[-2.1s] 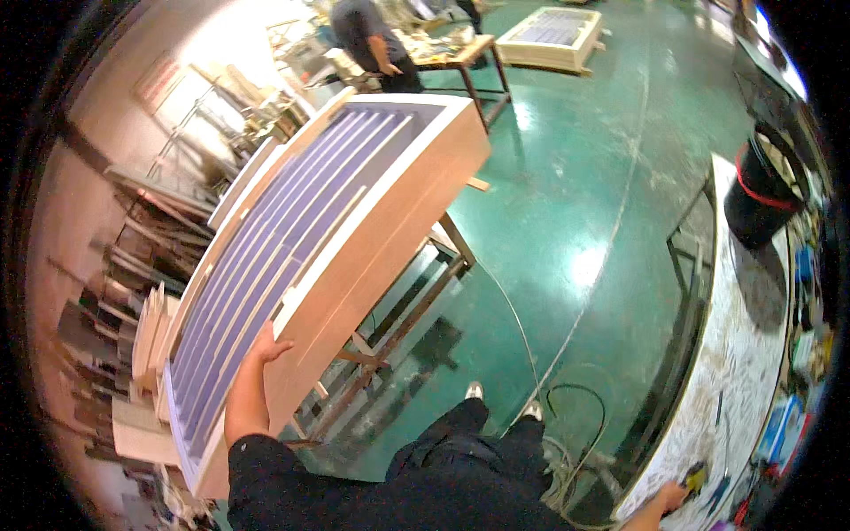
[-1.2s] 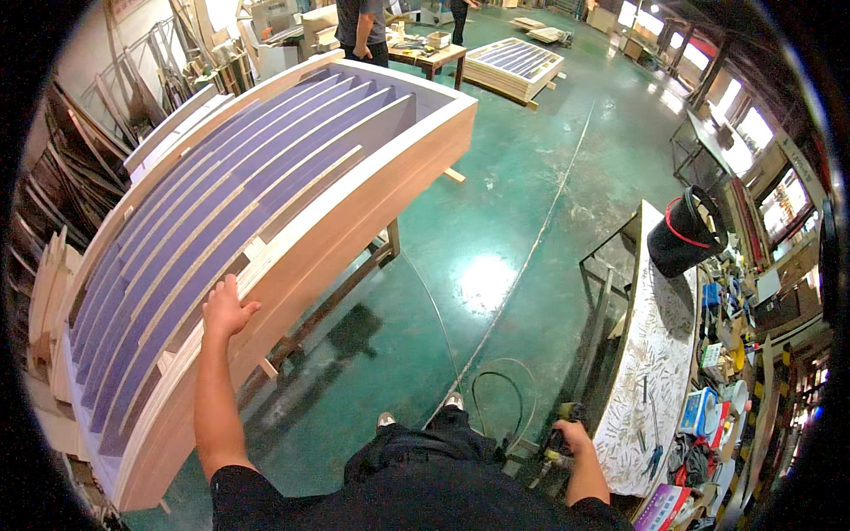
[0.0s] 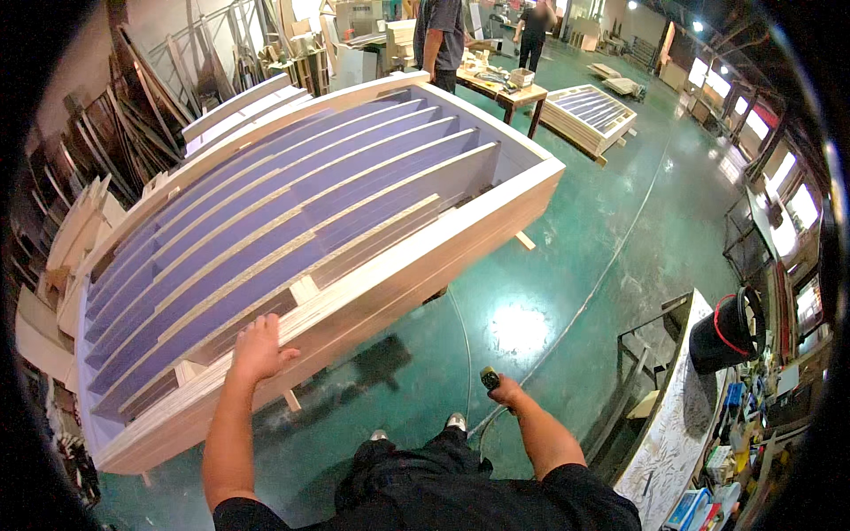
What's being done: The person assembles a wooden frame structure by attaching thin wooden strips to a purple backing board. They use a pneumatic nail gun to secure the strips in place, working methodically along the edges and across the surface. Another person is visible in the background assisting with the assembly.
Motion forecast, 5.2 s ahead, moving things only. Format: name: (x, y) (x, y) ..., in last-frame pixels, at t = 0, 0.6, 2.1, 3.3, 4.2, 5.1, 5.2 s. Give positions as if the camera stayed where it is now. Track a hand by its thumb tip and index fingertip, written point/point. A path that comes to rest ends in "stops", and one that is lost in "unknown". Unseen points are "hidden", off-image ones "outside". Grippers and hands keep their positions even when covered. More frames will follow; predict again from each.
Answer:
yellow and black pneumatic nail gun: (491, 381) hidden (283, 521) outside outside (153, 483) (152, 481)
long curved wooden side panel: (226, 143) (226, 143) (226, 143) (226, 143) (86, 270) (81, 258) (86, 251)
left hand: (296, 353)/(274, 323) (277, 359)/(260, 335) (104, 464)/(97, 448) (93, 413)/(90, 394) (88, 299)/(86, 275) (82, 283)/(89, 275) (85, 278)/(93, 270)
right hand: (489, 394)/(494, 380) (440, 509)/(448, 505) outside/(285, 519) outside (177, 530)/outside (149, 481)/(159, 484) (148, 479)/(157, 481)

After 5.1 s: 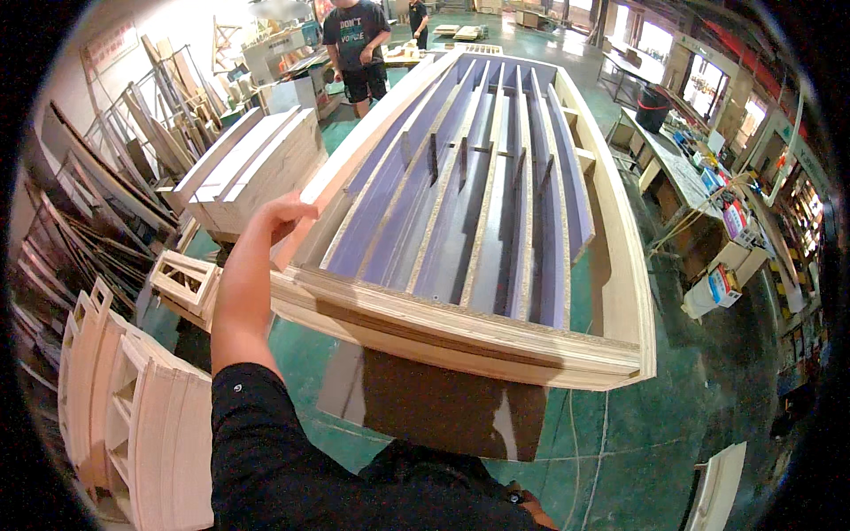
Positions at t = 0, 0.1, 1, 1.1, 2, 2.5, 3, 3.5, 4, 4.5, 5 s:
yellow and black pneumatic nail gun: (514, 494) (512, 491) (479, 494) hidden hidden hidden hidden hidden hidden (493, 487) (492, 492)
long curved wooden side panel: (365, 133) (350, 139) (385, 122) (396, 118) (359, 135) (349, 146) (351, 148) (339, 148) (327, 159) (326, 157) (337, 149)
left hand: (320, 212)/(316, 208) (306, 219)/(302, 215) (350, 167)/(331, 158) (360, 164)/(343, 159) (327, 178)/(321, 158) (314, 187)/(308, 167) (322, 193)/(314, 175) (293, 195)/(293, 186) (273, 218)/(276, 209) (272, 226)/(274, 214) (295, 221)/(286, 196)
right hand: (512, 496)/(517, 485) (509, 494)/(514, 483) (479, 491)/(487, 483) (479, 491)/(487, 483) (483, 479)/(491, 469) (485, 487)/(492, 478) (491, 500)/(498, 491) (494, 491)/(500, 483) (492, 489)/(497, 480) (485, 483)/(488, 474) (483, 488)/(488, 476)

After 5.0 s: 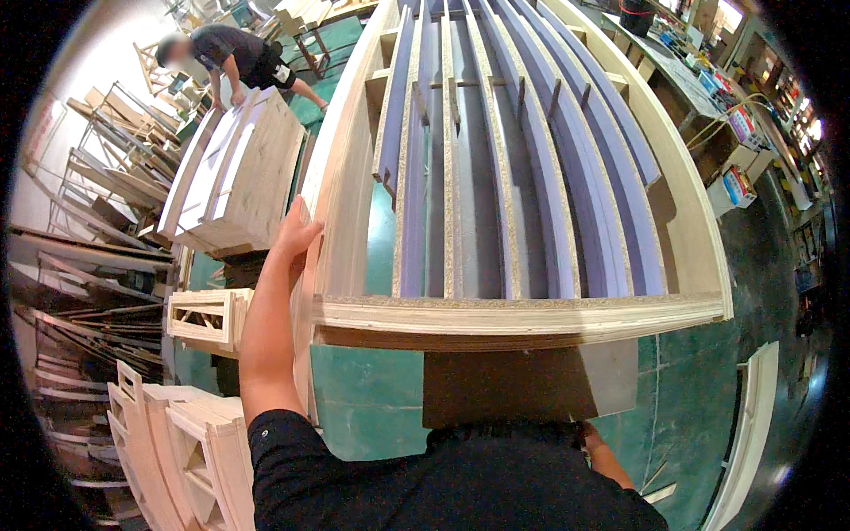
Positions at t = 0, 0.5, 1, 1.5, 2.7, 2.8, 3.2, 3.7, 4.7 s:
yellow and black pneumatic nail gun: (580, 433) (581, 446) (586, 444) hidden (586, 437) (579, 437) (608, 415) (699, 322) (708, 285)
long curved wooden side panel: (332, 119) (339, 103) (343, 112) (321, 188) (363, 123) (385, 110) stops
left hand: (318, 223)/(297, 196) (331, 181)/(311, 160) (341, 177)/(319, 155) (325, 221)/(314, 197) (343, 336)/(335, 291) (352, 352)/(342, 299) (614, 347)/(639, 299) (678, 307)/(691, 274) (700, 304)/(707, 275)
right hand: (573, 431)/(573, 418) (578, 438)/(575, 437) (578, 446)/(582, 433) (582, 445)/(583, 435) (578, 440)/(577, 430) (578, 442)/(577, 431) (603, 425)/(604, 418) (693, 327)/(693, 319) (703, 289)/(699, 282)

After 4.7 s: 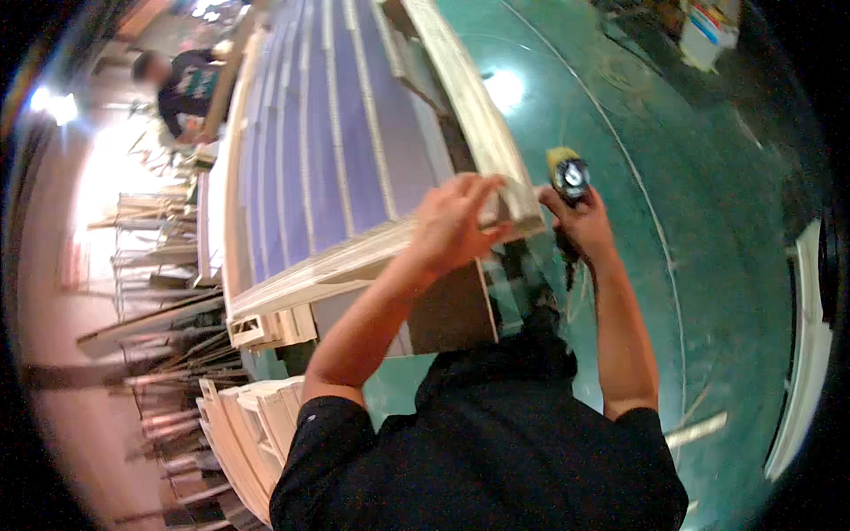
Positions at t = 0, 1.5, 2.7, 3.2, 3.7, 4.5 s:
yellow and black pneumatic nail gun: (568, 182) (565, 170) (569, 172) (573, 169) (549, 188) (528, 176)
left hand: (504, 226)/(499, 179) (521, 217)/(514, 177) (520, 216)/(510, 176) (523, 217)/(501, 169) (502, 239)/(487, 199) (460, 234)/(454, 186)
right hand: (543, 194)/(555, 180) (552, 180)/(554, 178) (554, 178)/(556, 175) (561, 182)/(561, 175) (532, 198)/(536, 188) (509, 192)/(515, 186)

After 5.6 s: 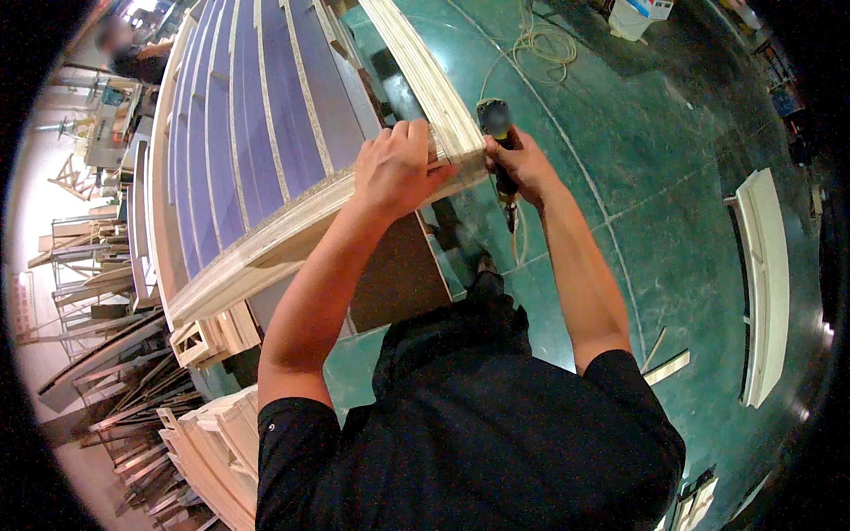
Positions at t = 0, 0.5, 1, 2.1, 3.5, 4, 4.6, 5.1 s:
yellow and black pneumatic nail gun: (497, 127) (497, 125) (514, 121) (531, 119) (496, 125) (484, 124) (485, 123) (490, 127)
left hand: (449, 168)/(422, 141) (448, 165)/(422, 139) (401, 193)/(371, 126) (283, 256)/(255, 229) (451, 190)/(449, 144) (445, 179)/(440, 141) (450, 175)/(444, 146) (449, 178)/(446, 147)
right hand: (480, 141)/(483, 138) (481, 138)/(485, 139) (500, 126)/(501, 127) (524, 99)/(517, 108) (478, 137)/(485, 128) (469, 131)/(475, 123) (474, 125)/(476, 128) (477, 128)/(478, 130)

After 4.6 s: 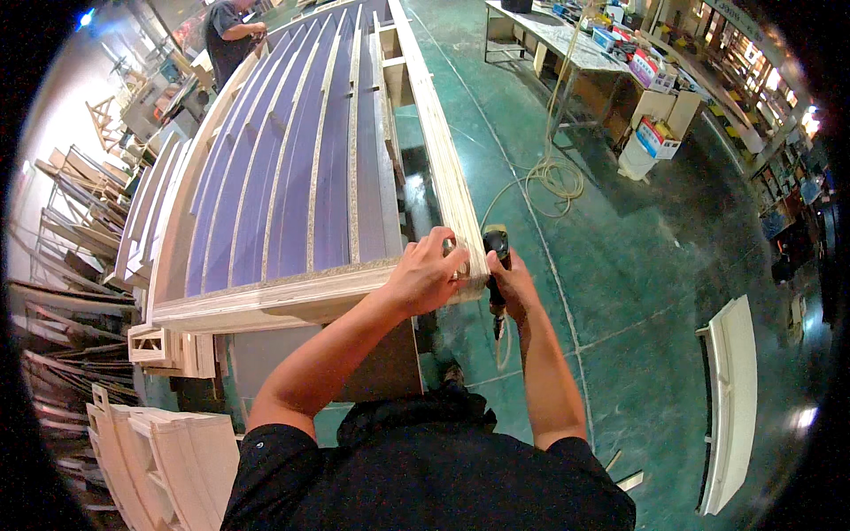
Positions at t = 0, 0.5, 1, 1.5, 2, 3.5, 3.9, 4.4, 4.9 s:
yellow and black pneumatic nail gun: (497, 250) (499, 254) (504, 256) (558, 271) (505, 276) (502, 297) (485, 393) (419, 450) (361, 450)
left hand: (460, 283)/(464, 259) (459, 285)/(465, 260) (418, 282)/(478, 229) (444, 287)/(495, 239) (461, 274)/(503, 231) (446, 273)/(488, 236) (444, 273)/(492, 228) (251, 416)/(249, 410) (190, 384)/(197, 381)
right hand: (489, 250)/(488, 252) (490, 253)/(489, 253) (494, 257)/(494, 263) (532, 293)/(551, 284) (482, 300)/(494, 283) (470, 318)/(492, 307) (453, 410)/(489, 390) (412, 461)/(423, 453) (352, 460)/(364, 454)

